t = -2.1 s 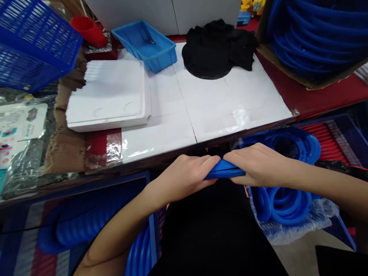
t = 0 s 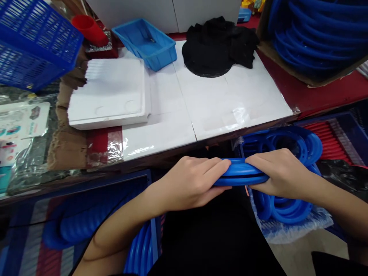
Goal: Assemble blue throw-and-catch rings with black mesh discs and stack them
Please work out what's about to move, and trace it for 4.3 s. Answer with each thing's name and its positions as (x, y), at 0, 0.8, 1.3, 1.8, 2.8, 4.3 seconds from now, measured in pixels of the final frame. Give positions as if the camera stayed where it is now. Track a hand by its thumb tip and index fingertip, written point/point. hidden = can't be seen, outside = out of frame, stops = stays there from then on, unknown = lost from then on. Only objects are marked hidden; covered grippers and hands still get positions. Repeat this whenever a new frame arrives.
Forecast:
blue ring with black mesh center: (237, 172) (232, 171) (229, 171) (227, 172) (232, 177) (225, 185)
left hand: (229, 187)/(233, 167) (216, 185)/(228, 162) (216, 180)/(224, 163) (206, 191)/(213, 162) (205, 189)/(216, 168) (205, 201)/(217, 178)
right hand: (247, 175)/(250, 172) (248, 177)/(241, 166) (238, 183)/(235, 162) (243, 186)/(238, 163) (258, 194)/(254, 171) (242, 202)/(239, 175)

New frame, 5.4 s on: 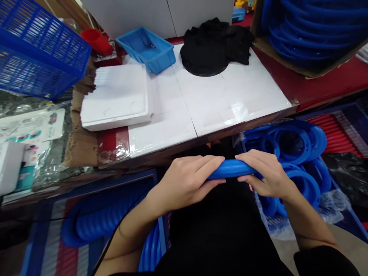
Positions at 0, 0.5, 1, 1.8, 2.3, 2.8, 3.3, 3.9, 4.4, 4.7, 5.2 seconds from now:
blue ring with black mesh center: (230, 169) (214, 171) (222, 191) (192, 181) (196, 182) (197, 193) (201, 180) (208, 171) (209, 168) (218, 167) (211, 164)
left hand: (222, 182)/(228, 161) (202, 196)/(208, 183) (182, 158)/(186, 151) (174, 195)/(162, 164) (179, 208)/(186, 184) (185, 230)/(192, 190) (192, 195)/(197, 170) (200, 187)/(202, 168) (199, 182)/(204, 166) (209, 185)/(212, 163) (203, 177)/(211, 161)
right hand: (237, 180)/(233, 159) (245, 175)/(233, 164) (254, 201)/(251, 205) (220, 186)/(217, 160) (213, 208)/(212, 186) (212, 216)/(211, 196) (215, 193)/(213, 176) (219, 185)/(219, 168) (217, 185)/(219, 165) (226, 180)/(225, 163) (227, 182)/(225, 164)

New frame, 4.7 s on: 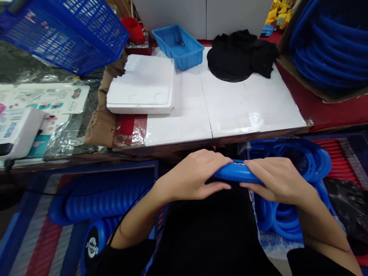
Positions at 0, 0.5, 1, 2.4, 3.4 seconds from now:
blue ring with black mesh center: (236, 171) (230, 166) (233, 161) (240, 162) (238, 166)
left hand: (225, 186)/(231, 166) (219, 178)/(231, 163) (223, 180)/(235, 162) (224, 175)/(235, 153) (230, 178)/(242, 161)
right hand: (242, 185)/(243, 168) (243, 187)/(244, 169) (247, 184)/(247, 165) (254, 174)/(252, 159) (243, 181)/(243, 166)

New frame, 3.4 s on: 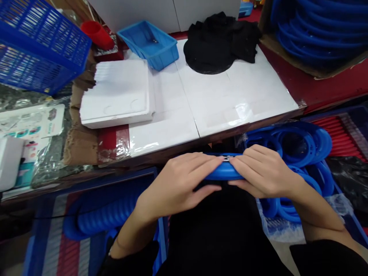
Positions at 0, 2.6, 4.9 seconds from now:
right hand: (230, 182)/(229, 166) (201, 171)/(195, 169) unknown

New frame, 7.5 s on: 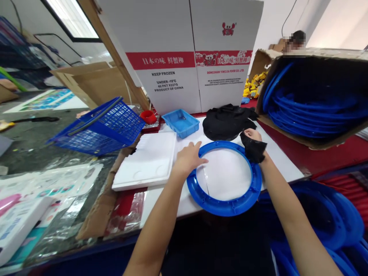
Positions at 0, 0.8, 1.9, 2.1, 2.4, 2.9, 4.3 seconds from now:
blue plastic ring half: (224, 177) (221, 182) (222, 188) (223, 188) (218, 184) (219, 180) (218, 180)
black mesh Throw Ball disc: (254, 147) (242, 159) (223, 182) (224, 181) (221, 181) (221, 178) (218, 181)
left hand: (206, 162)/(200, 148) (208, 153)/(210, 139) (212, 162)/(215, 150) (224, 175)/(225, 164) (224, 198)/(235, 173) (218, 195)/(232, 172) (217, 162)/(220, 156)
right hand: (241, 133)/(242, 136) (242, 142)/(237, 135) (239, 144)/(235, 141) (236, 155)/(233, 149) (231, 147)/(229, 146) (231, 147)/(226, 145) (225, 156)/(223, 158)

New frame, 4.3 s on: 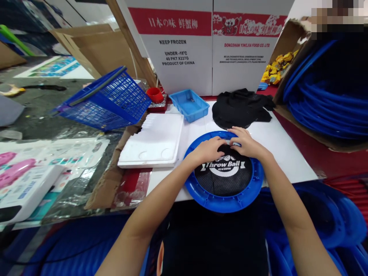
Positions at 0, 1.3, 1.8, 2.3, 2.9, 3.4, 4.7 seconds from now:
black mesh Throw Ball disc: (223, 169) (225, 165) (225, 165) (226, 164) stops
left hand: (224, 151)/(228, 145) (226, 138)/(230, 139) (226, 137)/(231, 137) (225, 137)/(230, 137) (221, 190)/(218, 188) (224, 192)/(224, 190) (219, 195)/(225, 196)
right hand: (233, 145)/(231, 147) (235, 139)/(230, 139) (235, 137)/(231, 138) (235, 137)/(232, 139) (237, 136)/(233, 137) (229, 187)/(219, 185) (234, 200)/(225, 201)

